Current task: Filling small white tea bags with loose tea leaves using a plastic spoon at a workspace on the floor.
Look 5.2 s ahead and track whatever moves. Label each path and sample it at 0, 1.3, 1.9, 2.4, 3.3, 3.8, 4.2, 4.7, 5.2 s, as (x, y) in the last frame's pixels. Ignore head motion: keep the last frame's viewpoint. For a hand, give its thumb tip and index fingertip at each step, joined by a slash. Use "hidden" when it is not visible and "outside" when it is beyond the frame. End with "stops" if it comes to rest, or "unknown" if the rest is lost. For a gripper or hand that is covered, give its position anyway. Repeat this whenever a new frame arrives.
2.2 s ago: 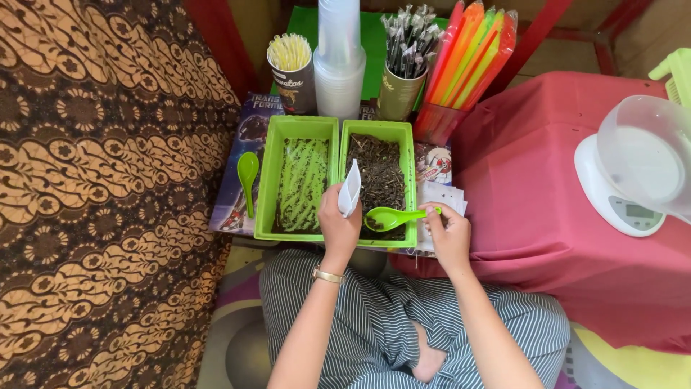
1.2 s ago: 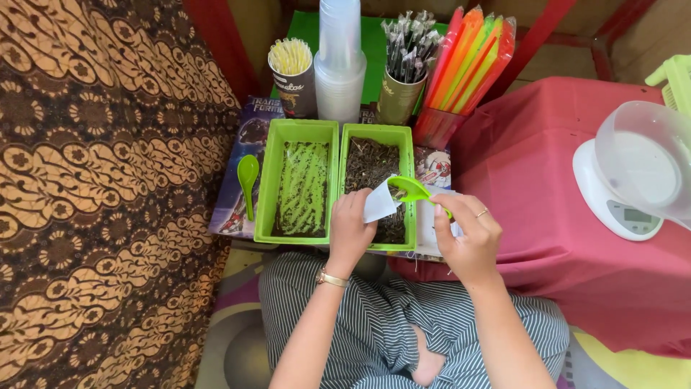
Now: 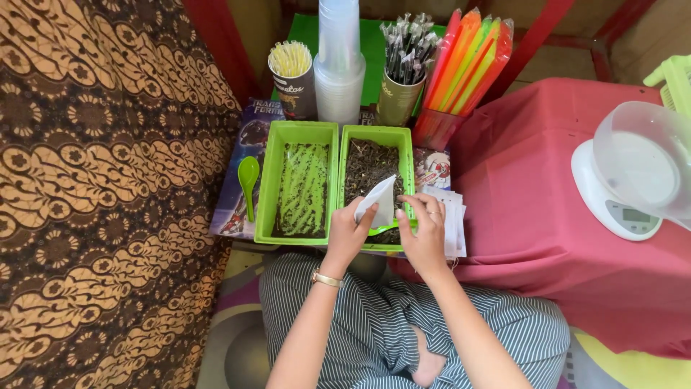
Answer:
small white tea bag: (377, 202) (388, 203) (389, 196) (382, 212) (385, 206) (388, 212) (394, 199) (386, 206) (383, 207)
left hand: (375, 203)/(374, 217) (385, 221)/(378, 203) (382, 217)/(378, 207) (383, 220)/(381, 214) (379, 212)/(380, 208) (374, 209)/(381, 197) (383, 219)/(378, 202) (389, 225)/(381, 210) (389, 228)/(383, 218)
right hand: (398, 208)/(398, 200) (391, 213)/(398, 222) (391, 212)/(396, 211) (390, 215)/(393, 214) (396, 209)/(401, 213) (388, 214)/(395, 211) (394, 211)/(400, 213) (399, 217)/(403, 207) (394, 202)/(392, 192)

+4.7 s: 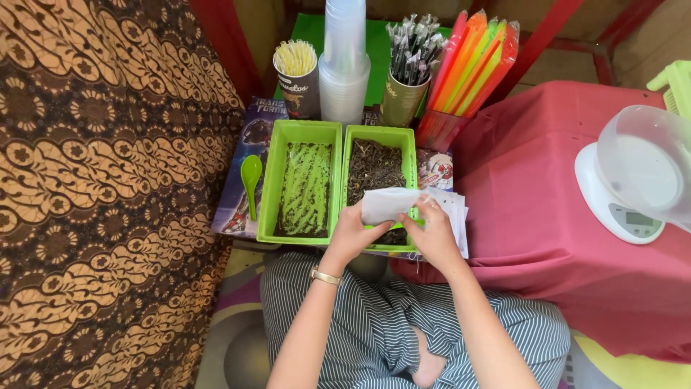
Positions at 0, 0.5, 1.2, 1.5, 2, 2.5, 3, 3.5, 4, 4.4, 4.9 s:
small white tea bag: (389, 205) (386, 207) (387, 204) (384, 213) (390, 208) (377, 216) (375, 214) (363, 202) stops
green plastic spoon: (395, 225) (395, 225) (395, 225) (395, 225) (395, 225) (395, 225) (395, 225) (394, 216) (385, 212) (396, 221) (399, 218)
left hand: (391, 225)/(384, 209) (391, 228)/(386, 218) (393, 229)/(388, 221) (393, 232)/(388, 222) (393, 230)/(383, 227) (379, 220)/(387, 207) (366, 216)/(381, 201) (362, 206)/(363, 187) stops
right hand: (401, 217)/(405, 207) (397, 201)/(396, 192) (399, 198)/(399, 183) (397, 202)/(387, 191) (406, 195)/(407, 198) (394, 223)/(394, 222) (420, 215)/(419, 207) (413, 220)/(411, 213) (395, 233)/(392, 229) (415, 223)/(412, 219) (424, 219)/(421, 215)

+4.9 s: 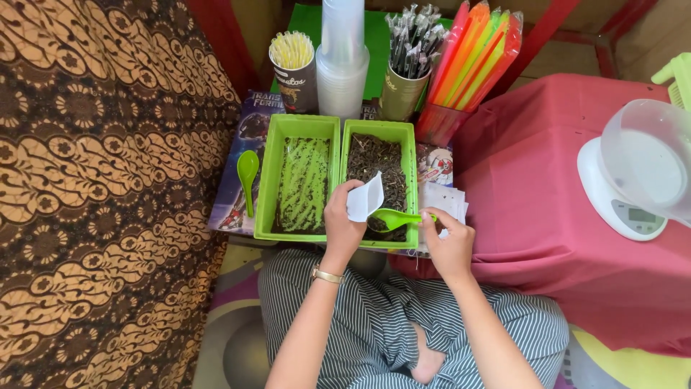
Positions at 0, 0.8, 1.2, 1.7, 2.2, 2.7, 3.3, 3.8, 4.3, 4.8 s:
small white tea bag: (365, 199) (377, 201) (379, 199) (373, 199) (373, 201) (372, 198) (388, 192) (385, 194) (393, 199) (392, 199)
green plastic spoon: (399, 218) (432, 197) (409, 185) (411, 197) (392, 215) (389, 221) stops
left hand: (362, 204)/(363, 183) (366, 209)/(370, 184) (378, 212)/(374, 187) (365, 203)/(378, 199) (374, 206)/(375, 213) (389, 212)/(382, 205) (379, 214)/(378, 199) (377, 206)/(379, 201) (368, 204)/(377, 201) (376, 206)/(377, 191)
right hand: (425, 216)/(422, 212) (465, 195)/(461, 195) (432, 207)/(429, 206) (445, 200)/(439, 197) (414, 207)/(421, 190) (384, 212)/(391, 194) (397, 207)/(398, 198) (391, 210)/(388, 204) (398, 206)/(395, 197) (398, 207)/(394, 202)

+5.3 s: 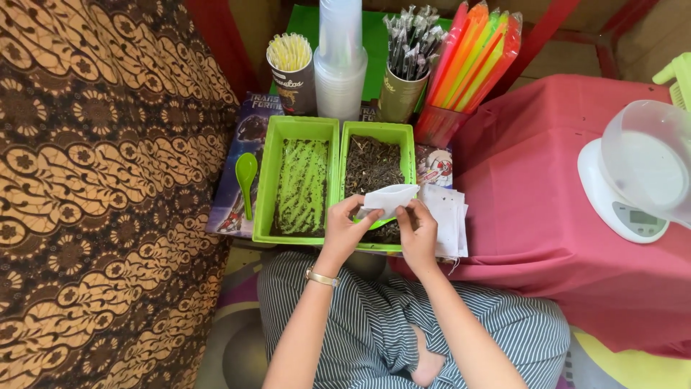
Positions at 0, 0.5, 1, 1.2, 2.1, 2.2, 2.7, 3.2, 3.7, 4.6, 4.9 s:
small white tea bag: (390, 200) (391, 200) (390, 211) (387, 212) (379, 215) (379, 215) (369, 209) (366, 208) (366, 205) stops
left hand: (382, 213)/(375, 208) (370, 206)/(374, 205) (389, 222)/(389, 204) (386, 218)/(388, 205) (371, 219)/(385, 203) (370, 220)/(382, 207) (368, 210)/(373, 203) (370, 205)/(371, 201) (365, 206)/(369, 198) stops
right hand: (398, 206)/(393, 210) (399, 205)/(394, 211) (398, 209)/(411, 191) (401, 212)/(418, 195) (395, 227)/(392, 226) (397, 227)/(394, 224) (414, 217)/(417, 207) (398, 234)/(396, 232) (407, 237)/(406, 233) (418, 222)/(414, 220) (410, 227)/(407, 228)

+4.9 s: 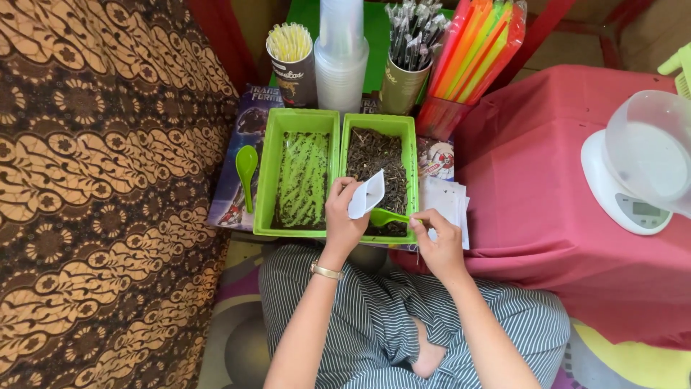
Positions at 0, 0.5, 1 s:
right hand: (412, 220)/(409, 221) (425, 213)/(421, 212) (427, 211)/(425, 210)

